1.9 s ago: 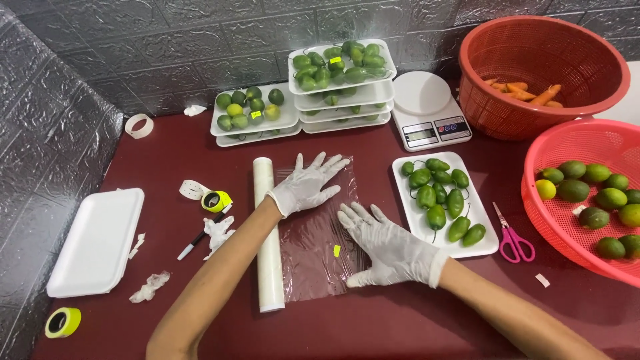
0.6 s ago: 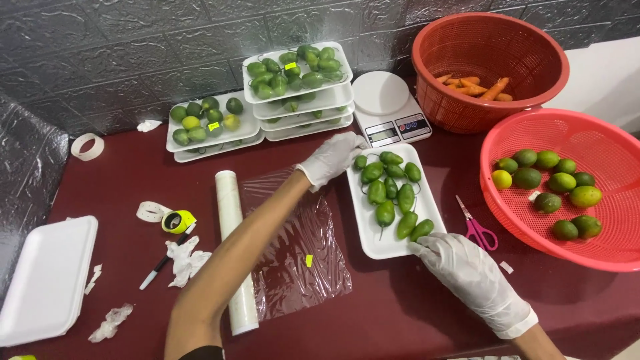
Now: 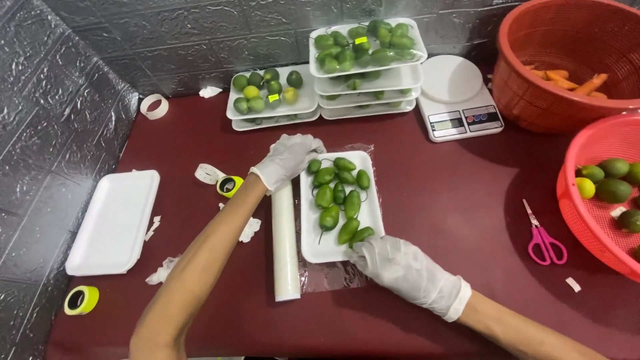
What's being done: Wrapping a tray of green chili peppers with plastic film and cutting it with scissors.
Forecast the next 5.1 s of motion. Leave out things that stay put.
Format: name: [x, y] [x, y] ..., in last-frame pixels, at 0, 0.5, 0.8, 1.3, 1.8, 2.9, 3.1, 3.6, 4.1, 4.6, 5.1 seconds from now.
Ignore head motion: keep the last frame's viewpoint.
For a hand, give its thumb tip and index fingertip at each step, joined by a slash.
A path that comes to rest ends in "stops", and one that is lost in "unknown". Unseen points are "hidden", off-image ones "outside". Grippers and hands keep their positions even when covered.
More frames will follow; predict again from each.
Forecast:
roll of plastic film: [284, 222] [284, 222] [284, 222] [284, 222] [283, 221] [316, 210] [316, 210] [319, 209] [323, 209] [332, 210] [335, 209]
left hand: [318, 154]/[321, 156] [312, 160]/[317, 161] [314, 160]/[317, 162] [305, 159]/[310, 144] [305, 221]/[264, 185] [324, 216]/[311, 201] [324, 215]/[311, 202] [327, 214]/[312, 202] [335, 213]/[316, 201] [316, 205]/[317, 193] [321, 210]/[318, 194]
right hand: [354, 257]/[360, 252] [347, 257]/[364, 263] [347, 257]/[362, 264] [345, 255]/[358, 252] [327, 235]/[307, 190] [325, 238]/[312, 196] [322, 237]/[315, 190] [335, 192]/[328, 160] [342, 184]/[344, 180] [329, 184]/[343, 172] [318, 198]/[339, 150]

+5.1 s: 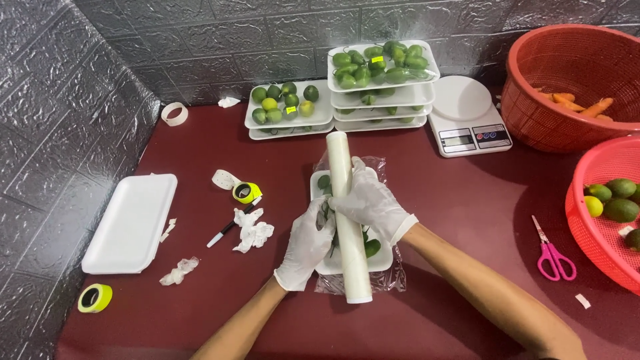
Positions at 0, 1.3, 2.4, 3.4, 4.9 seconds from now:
roll of plastic film: [348, 217] [399, 209] [431, 211] [427, 212] [419, 211]
right hand: [333, 205]/[353, 160] [377, 173]/[391, 148] [401, 171]/[419, 147] [383, 192]/[402, 149] [388, 226]/[389, 221]

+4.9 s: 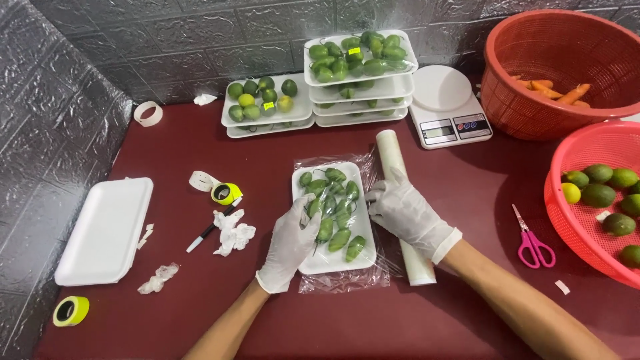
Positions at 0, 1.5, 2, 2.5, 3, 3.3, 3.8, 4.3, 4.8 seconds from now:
left hand: [319, 218]/[315, 198] [270, 284]/[303, 268] [297, 289]/[293, 297] [342, 316]/[362, 279] [324, 311]/[345, 277] [312, 310]/[332, 282] [323, 317]/[342, 278] [301, 222]/[302, 206] [304, 156]/[301, 151]
right hand: [371, 220]/[373, 216] [391, 264]/[396, 281] [409, 267]/[391, 279] [388, 267]/[372, 270] [378, 269]/[396, 276] [398, 268]/[373, 270] [404, 272]/[378, 271] [403, 247]/[412, 256] [355, 157]/[345, 150]

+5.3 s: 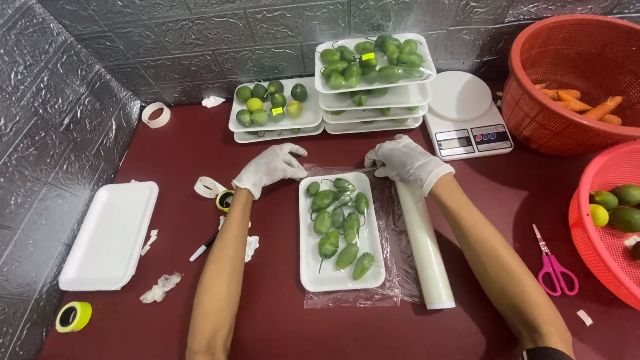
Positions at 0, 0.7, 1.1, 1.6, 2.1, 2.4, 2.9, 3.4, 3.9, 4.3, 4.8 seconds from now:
left hand: [306, 176]/[304, 155] [322, 174]/[327, 161] [343, 179]/[341, 170] [348, 171]/[342, 167] [349, 175]/[341, 169] [326, 181]/[322, 173] [319, 178]/[321, 172] [328, 155]/[337, 141] [354, 245]/[374, 227] [369, 246]/[381, 216] [328, 169]/[324, 145]
right hand: [377, 175]/[369, 165] [363, 175]/[362, 157] [350, 175]/[350, 163] [348, 175]/[350, 164] [351, 175]/[348, 165] [350, 171]/[349, 162] [369, 188]/[365, 170] [385, 144]/[382, 127] [387, 164]/[388, 149] [391, 162]/[387, 151] [409, 239]/[433, 202]

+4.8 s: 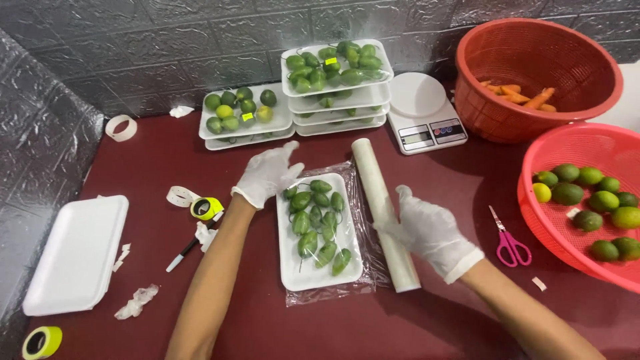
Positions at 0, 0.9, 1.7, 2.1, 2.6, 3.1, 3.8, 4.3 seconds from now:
white tray of green chili peppers: [318, 231] [315, 239] [315, 256] stops
roll of plastic film: [384, 214] [379, 204] [346, 191] [356, 190] stops
pink-handled scissors: [507, 240] [507, 240] [507, 240] [506, 238] [505, 244] [436, 247] [420, 236] [415, 232]
left hand: [302, 167]/[297, 144] [279, 230]/[251, 182] [293, 206]/[296, 171] [305, 166]/[309, 150] stops
right hand: [383, 225]/[401, 189] [372, 221]/[389, 186] [373, 206]/[379, 180] [496, 247]/[507, 237] [508, 262]/[516, 239] [440, 254]/[441, 232] [428, 230]/[442, 242] [420, 233]/[438, 245]

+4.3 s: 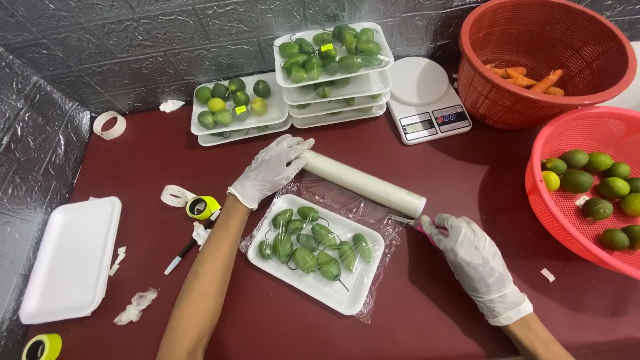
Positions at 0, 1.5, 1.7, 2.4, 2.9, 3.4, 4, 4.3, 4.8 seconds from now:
pink-handled scissors: [420, 226] [403, 220] [398, 218] [389, 213] [380, 204] [371, 204] [364, 202] [354, 200] [354, 195]
left hand: [303, 158]/[312, 144] [307, 158]/[313, 146] [308, 158]/[313, 147] [308, 158]/[314, 145] [308, 157]/[315, 145] [308, 158]/[314, 144] [308, 158]/[315, 142] [308, 157]/[315, 145] [305, 146]/[316, 137]
right hand: [426, 227]/[444, 239] [420, 216]/[413, 211] [417, 214]/[407, 210] [406, 208]/[409, 205] [392, 202]/[396, 200] [384, 197]/[382, 198] [378, 195]/[379, 196] [364, 193]/[369, 192] [365, 190]/[371, 191]

